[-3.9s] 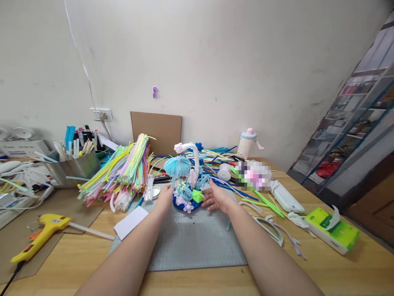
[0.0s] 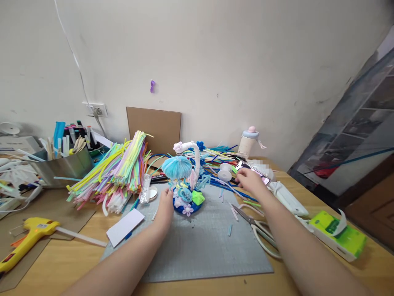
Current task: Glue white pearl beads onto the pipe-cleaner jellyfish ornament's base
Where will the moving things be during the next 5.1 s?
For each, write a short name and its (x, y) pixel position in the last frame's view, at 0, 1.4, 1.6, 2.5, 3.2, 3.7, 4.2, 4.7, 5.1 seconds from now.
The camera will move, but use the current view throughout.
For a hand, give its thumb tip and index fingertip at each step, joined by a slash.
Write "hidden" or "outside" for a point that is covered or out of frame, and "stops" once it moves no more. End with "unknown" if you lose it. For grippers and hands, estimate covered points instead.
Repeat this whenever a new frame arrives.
right hand: (235, 176)/(235, 175) (259, 178)/(260, 178) (259, 180)/(259, 179) (250, 182)/(250, 180) (242, 191)/(239, 185) (239, 192)/(238, 189) unknown

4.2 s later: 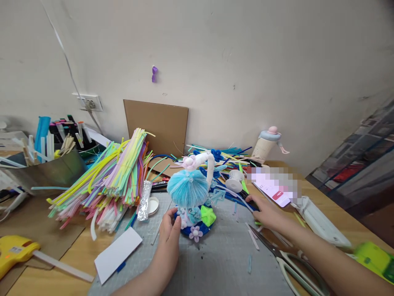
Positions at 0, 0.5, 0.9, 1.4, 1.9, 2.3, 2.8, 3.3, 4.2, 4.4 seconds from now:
pipe-cleaner jellyfish ornament: (193, 199) (194, 199) (194, 197) (194, 196) (194, 195) (194, 196) (194, 197) (194, 196) (203, 199) (203, 199)
left hand: (179, 215)/(179, 209) (180, 216)/(179, 209) (180, 216)/(177, 209) (179, 215)/(174, 206) (161, 209)/(171, 203) (163, 209)/(173, 205) (163, 209)/(172, 205) (164, 201)/(177, 198) (165, 210)/(173, 209) (184, 227)/(184, 221)

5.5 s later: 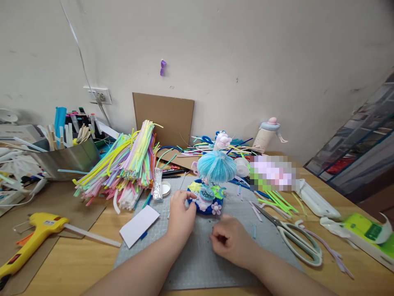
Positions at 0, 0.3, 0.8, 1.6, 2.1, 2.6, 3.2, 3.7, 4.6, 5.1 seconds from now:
left hand: (190, 204)/(197, 199) (184, 201)/(190, 194) (190, 202)/(195, 197) (200, 206)/(202, 206) (200, 207)/(201, 208) (198, 197)/(197, 196) (200, 193)/(200, 198) (184, 181)/(183, 186) (183, 195)/(181, 182) (188, 201)/(184, 187)
right hand: (215, 234)/(219, 246) (207, 257)/(213, 268) (221, 233)/(215, 241) (206, 204)/(208, 208) (207, 201)/(206, 206) (244, 185)/(241, 195) (226, 186)/(222, 184) (225, 186)/(221, 184) (230, 184)/(226, 182) (229, 185)/(224, 184)

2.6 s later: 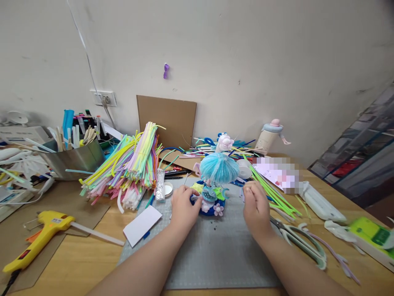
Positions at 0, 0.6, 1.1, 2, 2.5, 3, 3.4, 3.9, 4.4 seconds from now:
pipe-cleaner jellyfish ornament: (214, 180) (213, 179) (211, 178) (212, 178) (210, 178) (207, 175) (208, 176) (208, 176) (211, 178)
left hand: (200, 198)/(199, 197) (202, 194)/(202, 199) (186, 182)/(185, 187) (185, 196)/(183, 182) (190, 202)/(186, 188) (194, 202)/(193, 185) (215, 216)/(220, 210) (199, 201)/(186, 189) (186, 185)/(190, 186)
right hand: (246, 186)/(243, 196) (228, 187)/(224, 186) (227, 187)/(223, 186) (232, 186)/(228, 184) (231, 186)/(226, 185) (230, 186)/(226, 185) (230, 185)/(226, 184) (231, 181)/(224, 180) (231, 193)/(227, 192)

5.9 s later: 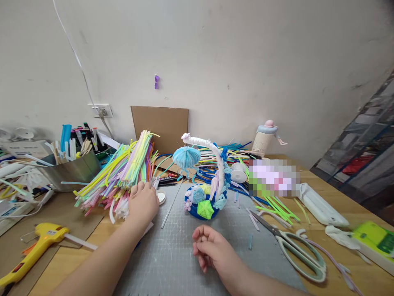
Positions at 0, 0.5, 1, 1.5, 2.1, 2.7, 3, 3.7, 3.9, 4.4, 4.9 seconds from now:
clear bag of white pearl beads: (155, 184) (176, 231) (192, 232) (198, 229) (193, 236) (188, 245) (199, 234) (202, 233) (198, 237) (192, 234) (209, 222)
left hand: (156, 196)/(155, 197) (159, 238)/(156, 249) (183, 241)/(179, 243) (191, 234)/(191, 239) (193, 235)/(188, 243) (192, 222)/(189, 235) (200, 246)/(193, 242) (198, 238)/(190, 247) (197, 234)/(189, 243) (195, 222)/(188, 230) (196, 240)/(193, 241)
right hand: (198, 247)/(195, 238) (198, 225)/(193, 231) (196, 226)/(195, 224) (195, 229)/(190, 230) (190, 234)/(185, 242) (190, 240)/(183, 238) (194, 234)/(187, 236) (192, 235)/(186, 234) (192, 235)/(186, 235) (192, 235)/(186, 234) (195, 229)/(189, 229)

